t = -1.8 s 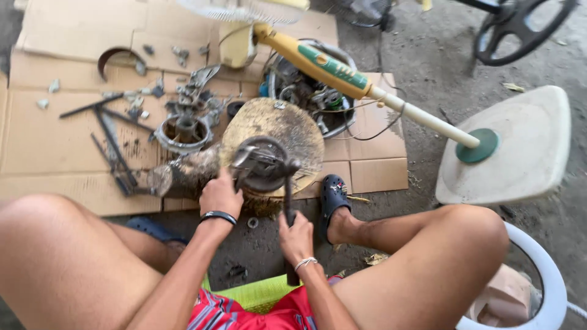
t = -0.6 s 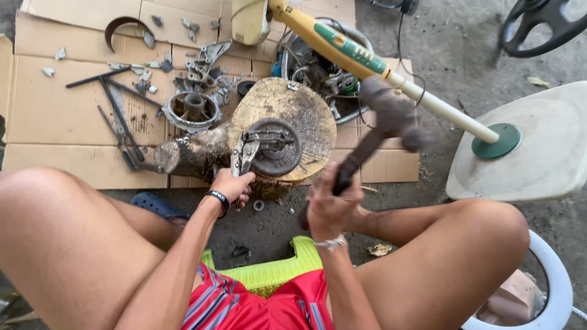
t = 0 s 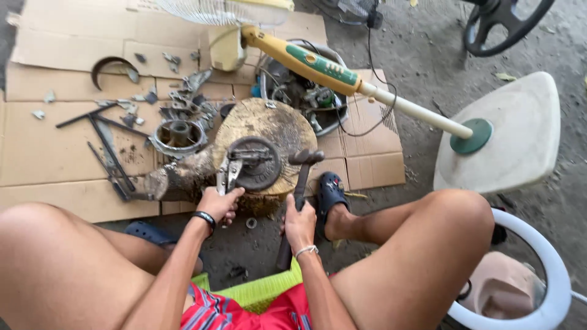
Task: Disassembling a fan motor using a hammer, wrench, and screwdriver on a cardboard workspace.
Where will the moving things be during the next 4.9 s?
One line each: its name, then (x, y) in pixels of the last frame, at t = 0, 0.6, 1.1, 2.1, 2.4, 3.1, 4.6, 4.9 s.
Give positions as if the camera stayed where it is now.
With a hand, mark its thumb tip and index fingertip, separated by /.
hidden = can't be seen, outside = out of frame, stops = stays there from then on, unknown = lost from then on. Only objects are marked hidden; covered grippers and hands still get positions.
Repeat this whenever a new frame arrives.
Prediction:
dark claw hammer: (299, 197) (281, 195) (281, 193) (281, 194) (283, 175) (328, 146) (387, 129) (295, 207)
metal bicycle pedal: (252, 157) (248, 157) (249, 155) (241, 153) (242, 161) (249, 155) (248, 157) (253, 164)
left hand: (240, 190)/(235, 201) (227, 193)/(223, 203) (231, 191)/(228, 202) (226, 193)/(219, 201) (226, 198)/(221, 206) (228, 195)/(223, 203) (225, 201)/(221, 208) (224, 199)/(220, 205)
right hand: (290, 196)/(286, 210) (272, 198)/(275, 215) (271, 200)/(274, 215) (273, 199)/(276, 214) (268, 186)/(270, 194) (306, 170)/(310, 176) (340, 145)/(330, 164) (279, 210)/(284, 223)

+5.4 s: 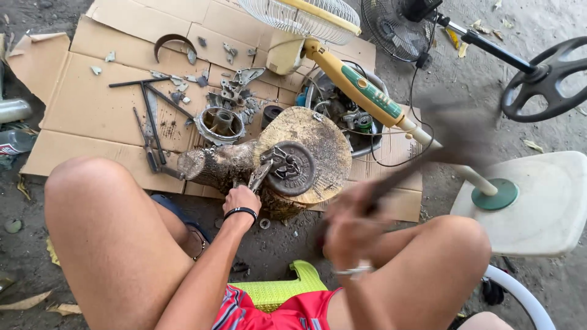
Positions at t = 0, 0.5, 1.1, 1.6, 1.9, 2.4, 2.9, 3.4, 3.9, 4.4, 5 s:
dark claw hammer: (396, 179) (418, 184) (336, 220) (520, 198) (326, 208) (448, 207) (304, 207) (362, 197) (328, 192) (363, 210) (316, 221)
right hand: (346, 185)/(345, 194) (390, 197)/(382, 214) (318, 235)/(320, 241) (423, 174)/(429, 174) (308, 222)/(309, 236) (392, 219)/(394, 234) (298, 217)/(300, 230) (339, 215)/(344, 236) (316, 207)/(318, 219) (337, 226)/(341, 235) (302, 231)/(302, 241)

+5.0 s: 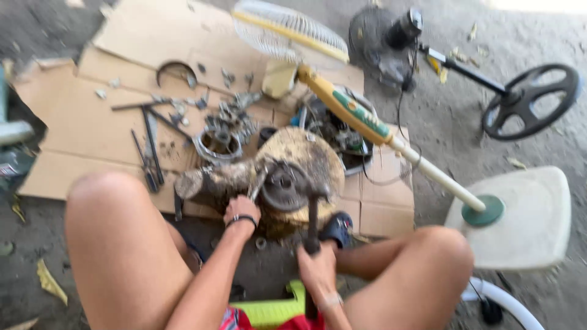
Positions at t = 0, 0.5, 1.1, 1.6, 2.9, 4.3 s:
dark claw hammer: (313, 237) (375, 192) (292, 253) (431, 173) (382, 174) (317, 235)
silver locking pliers: (258, 184) (255, 187) (258, 190) (258, 189) (257, 191) (288, 188)
metal bicycle pedal: (280, 176) (279, 174) (283, 180) (283, 175) (281, 177) (296, 194)
left hand: (243, 207)/(243, 211) (244, 208)/(244, 213) (244, 206)/(244, 211) (245, 208)/(246, 214) (245, 210)/(246, 217) (306, 189)/(295, 192)
right hand: (300, 247)/(300, 257) (357, 214)/(360, 221) (291, 257)/(292, 270) (381, 196)/(386, 198) (345, 191)/(357, 189) (284, 242)/(285, 252)

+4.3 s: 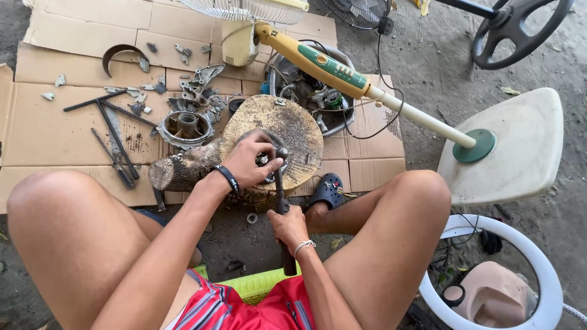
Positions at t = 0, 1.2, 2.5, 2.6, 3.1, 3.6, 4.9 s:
dark claw hammer: (283, 202) (325, 184) (286, 189) (284, 184) (290, 186) stops
silver locking pliers: (261, 159) (264, 148) (215, 158) (217, 157) (266, 175) (269, 175) (243, 163)
metal bicycle pedal: (271, 165) (277, 149) (239, 141) (241, 138) (305, 153) (295, 163) (251, 135)
left hand: (279, 157)/(271, 163) (274, 136)/(269, 157) (194, 136)/(186, 147) (188, 136)/(178, 148) (231, 148)/(223, 164) (268, 184)/(265, 168) (245, 159)/(255, 164)
right hand: (270, 215)/(272, 224) (298, 195)/(300, 206) (271, 197)/(283, 205) (272, 196)/(285, 200) (278, 173)/(282, 166) (273, 175)/(268, 183) (255, 196)/(256, 198)

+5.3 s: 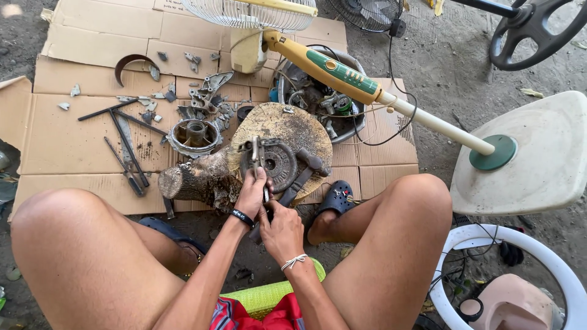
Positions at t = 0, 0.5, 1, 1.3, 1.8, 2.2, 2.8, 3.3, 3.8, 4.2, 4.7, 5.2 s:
silver locking pliers: (258, 170) (267, 175) (282, 180) (290, 184) (277, 182) (265, 179) (261, 179) (239, 181) (205, 127) (130, 86) (145, 97) (142, 85)
metal bicycle pedal: (252, 147) (261, 147) (283, 151) (285, 151) (272, 150) (262, 154) (256, 149) (288, 151) (289, 150) (291, 153) (253, 128) (230, 95)
left hand: (260, 167)/(267, 172) (263, 167)/(274, 179) (272, 176)/(281, 189) (275, 185)/(284, 206) (271, 184)/(270, 207) (254, 179)/(252, 203) (253, 181)/(244, 205) (239, 189)/(228, 193) (201, 140)/(184, 153) (145, 103)/(140, 112) (151, 109)/(150, 117) (137, 106)/(151, 115)
right hand: (263, 206)/(265, 212) (262, 210)/(264, 218) (269, 208)/(265, 217) (271, 214)/(271, 222) (261, 210)/(258, 226) (268, 210)/(271, 232) (283, 194)/(270, 222) (281, 200)/(286, 200) (283, 179)/(294, 162) (288, 171)/(294, 166) (239, 140)/(241, 130) (322, 165)/(325, 142)

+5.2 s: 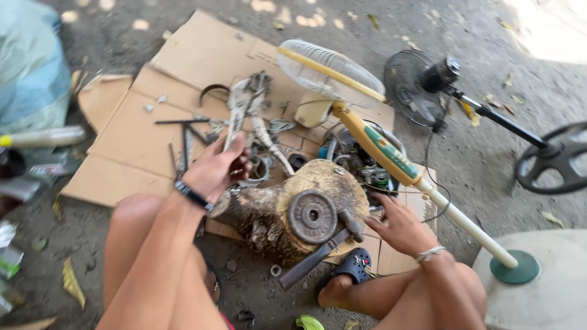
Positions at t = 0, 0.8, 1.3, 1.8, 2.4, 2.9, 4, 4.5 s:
silver locking pliers: (249, 115) (270, 178) (271, 180) (268, 181) (268, 181) (218, 176) (188, 168) (188, 168)
metal bicycle pedal: (294, 132) (269, 84) stops
left hand: (241, 130)/(245, 139) (263, 183)/(265, 187) (263, 184)/(262, 190) (261, 187)/(260, 194) (258, 184)/(258, 193) (217, 175)/(220, 184) (180, 215)/(168, 220) (168, 211)/(151, 224)
right hand: (368, 220)/(373, 199) (361, 237)/(368, 215) (355, 240)/(360, 219) (353, 239)/(358, 219) (354, 237)/(357, 218) (351, 236)/(356, 217) (362, 247)/(366, 222) (373, 248)/(377, 228)

